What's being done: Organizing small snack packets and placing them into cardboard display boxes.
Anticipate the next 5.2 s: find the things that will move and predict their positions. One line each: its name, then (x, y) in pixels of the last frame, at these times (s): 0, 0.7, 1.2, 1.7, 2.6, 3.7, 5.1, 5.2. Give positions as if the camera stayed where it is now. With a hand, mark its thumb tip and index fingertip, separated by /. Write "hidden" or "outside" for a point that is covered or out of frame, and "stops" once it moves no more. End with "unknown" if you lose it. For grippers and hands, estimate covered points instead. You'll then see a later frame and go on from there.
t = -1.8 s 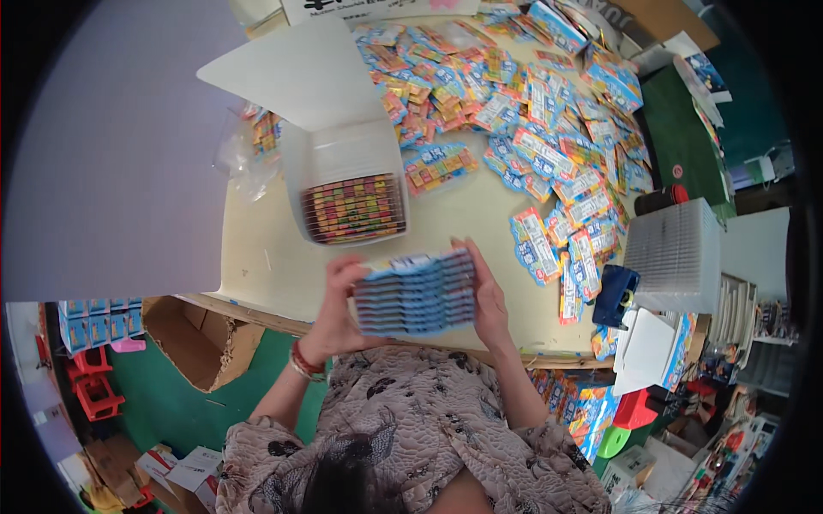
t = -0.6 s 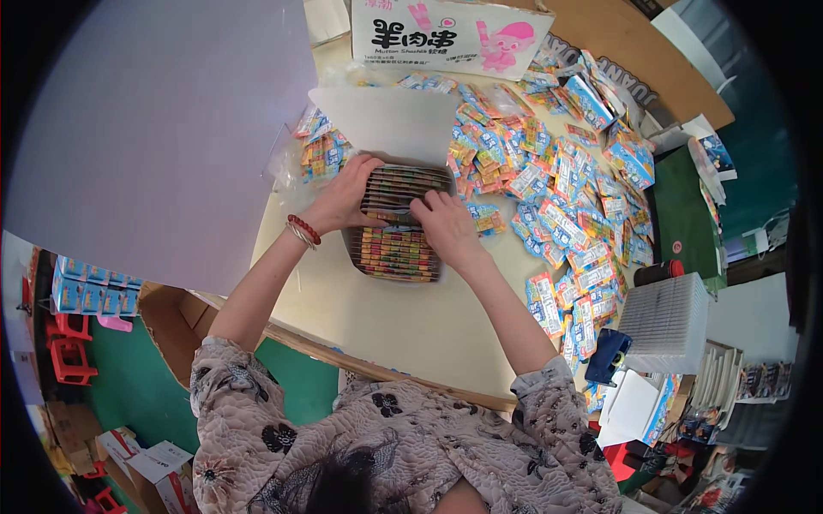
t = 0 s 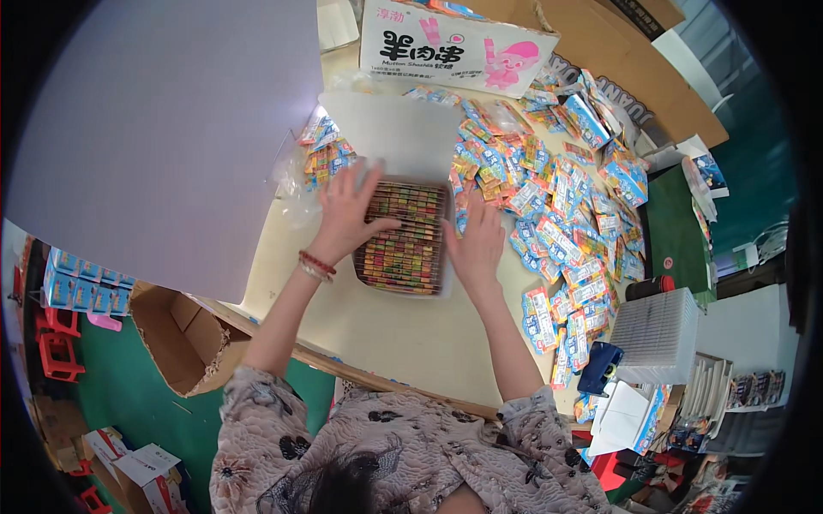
blue printed cardboard display box: (403, 234) (468, 316) (468, 319) (473, 322) (474, 326) (468, 312) (498, 315) (498, 315)
left hand: (390, 219)/(369, 169) (432, 287)/(440, 278) (426, 301)/(430, 277) (420, 323)/(443, 296) (413, 346)/(423, 314) (455, 380)/(469, 353) (432, 354)/(456, 313) (434, 351)/(455, 314)
right hand: (453, 220)/(465, 195) (517, 338)/(530, 328) (507, 293)/(509, 285) (486, 281)/(484, 274) (489, 278)/(491, 274) (498, 316)/(513, 311) (494, 370)/(521, 331) (494, 367)/(517, 332)

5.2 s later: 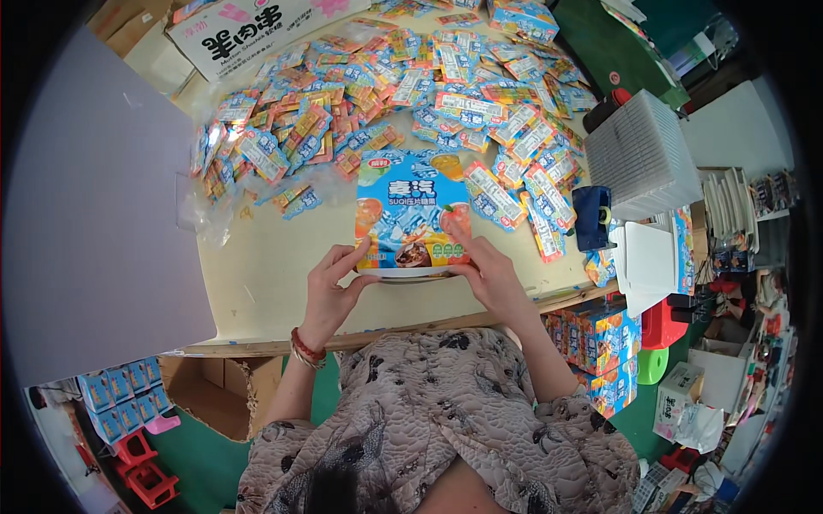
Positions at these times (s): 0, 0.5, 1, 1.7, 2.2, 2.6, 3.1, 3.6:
left hand: (380, 285)/(374, 239) (375, 281)/(374, 255) (392, 285)/(392, 264) (398, 286)/(420, 269) (411, 277)/(427, 265) (418, 275)/(432, 261) (419, 273)/(433, 261) (424, 274)/(443, 258)
right hand: (453, 271)/(451, 222) (467, 280)/(452, 263) (466, 282)/(451, 267) (448, 286)/(444, 277) (607, 239)/(611, 240) (620, 246)/(611, 250) (595, 256)/(589, 256) (477, 259)/(474, 271)

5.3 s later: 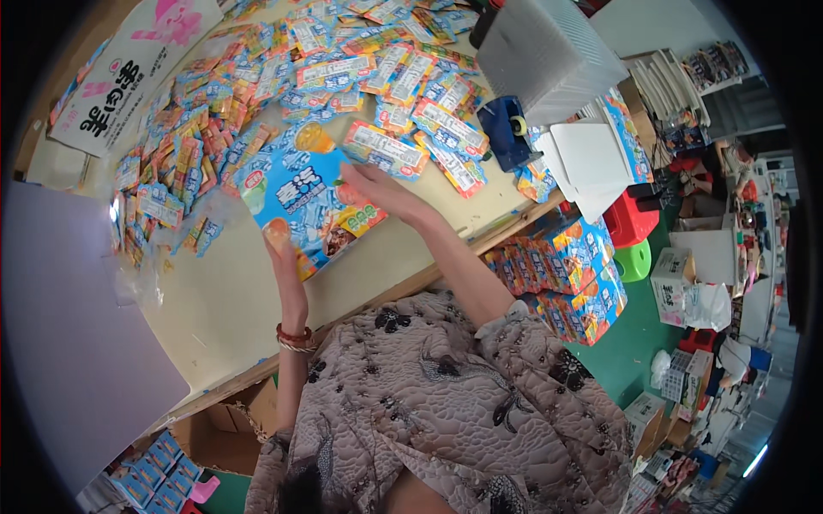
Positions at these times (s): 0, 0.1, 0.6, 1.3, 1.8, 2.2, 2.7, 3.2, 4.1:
blue printed cardboard display box: (309, 195) (313, 208) (643, 317) (617, 378) (609, 371) (512, 372) (475, 361) (511, 358) (528, 339)
left hand: (296, 247)/(260, 228) (296, 264)/(267, 244) (403, 304)/(403, 247) (412, 286)/(411, 241) (406, 291)/(407, 241) (401, 288)/(406, 241) (389, 286)/(399, 237) unknown
right hand: (351, 163)/(355, 155) (353, 196)/(358, 166) (647, 362)/(645, 340) (615, 408)/(616, 393) (612, 390)/(612, 372) (524, 385)/(515, 369) (486, 362)/(485, 363) (519, 361)/(522, 361) (471, 322)/(467, 315)

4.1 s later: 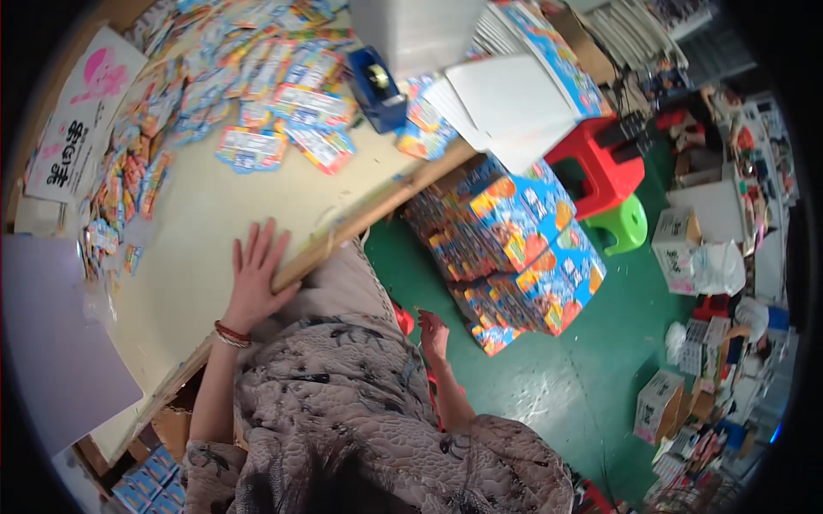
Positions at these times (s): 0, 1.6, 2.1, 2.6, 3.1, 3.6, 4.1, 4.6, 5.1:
blue printed cardboard display box: hidden (576, 72) (587, 70) (442, 79) (201, 123) (204, 195) (180, 226) (210, 212) (206, 211)
left hand: (293, 286)/(286, 234) (278, 222)/(259, 168) (269, 224)/(250, 175) (283, 178)/(276, 81) (159, 135)/(160, 114) (149, 217)/(159, 207) (89, 210)/(100, 203) (219, 298)/(209, 292) (231, 250)/(216, 253)
right hand: (426, 319)/(421, 312) (580, 89)/(602, 85) (589, 97)/(627, 82) (532, 161)/(541, 110) (229, 132)/(233, 117) (251, 157)/(227, 103) (231, 181)/(236, 169) (233, 161)/(241, 149) (217, 177)/(200, 178)

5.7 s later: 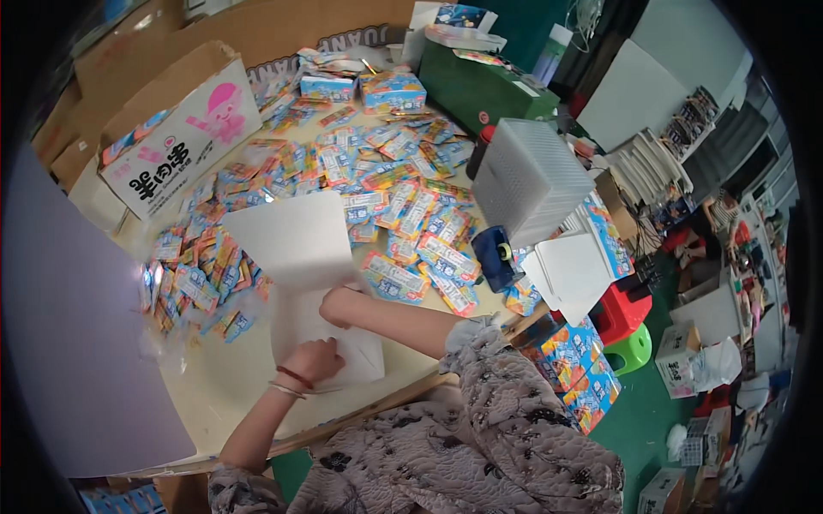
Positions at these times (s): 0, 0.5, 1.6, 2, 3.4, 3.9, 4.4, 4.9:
blue printed cardboard display box: (321, 321) (320, 320) (289, 327) (302, 319) (325, 306) (311, 328) (240, 333) (234, 341)
clear ribbed plastic tray: hidden (538, 155) (532, 153) (529, 156) (328, 321) (314, 339) (257, 344) (251, 346)
left hand: (338, 359)/(329, 353) (358, 354)/(337, 349) (329, 373)/(307, 363) (356, 350)/(343, 329) (294, 365)/(259, 336) (294, 401)/(258, 366) (221, 384)/(187, 376) (357, 258)/(341, 255)
right hand: (350, 320)/(344, 318) (387, 285)/(381, 282) (562, 186)/(562, 185) (561, 162)/(562, 164) (313, 288)/(302, 286) (340, 312)/(331, 276) (280, 288)/(281, 261) (424, 202)/(449, 198)

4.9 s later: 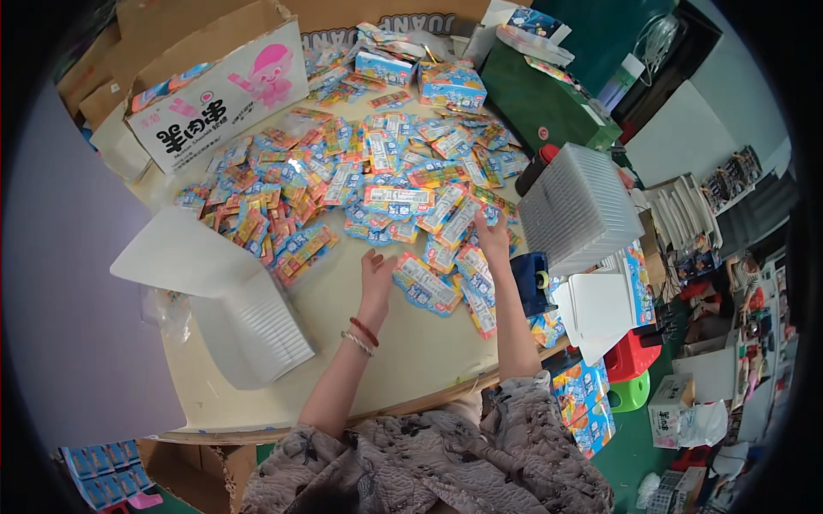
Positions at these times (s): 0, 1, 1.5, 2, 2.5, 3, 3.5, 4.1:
bunch of snack packets: (453, 218) (432, 210) (425, 233) (420, 253) (411, 278) (383, 315) (406, 328) (419, 353)
left hand: (397, 256)/(379, 247) (402, 223)/(402, 227) (401, 257)/(386, 250) (393, 283)/(384, 268) (392, 305)/(389, 287) (403, 354)/(384, 328) (423, 396)/(409, 349) (401, 374)/(380, 315)
right hand: (476, 211)/(500, 211) (449, 207)/(476, 190) (463, 221)/(476, 202) (456, 242)/(462, 221) (428, 269)/(438, 247) (395, 314)/(408, 277) (407, 366)/(416, 317) (435, 361)/(429, 329)

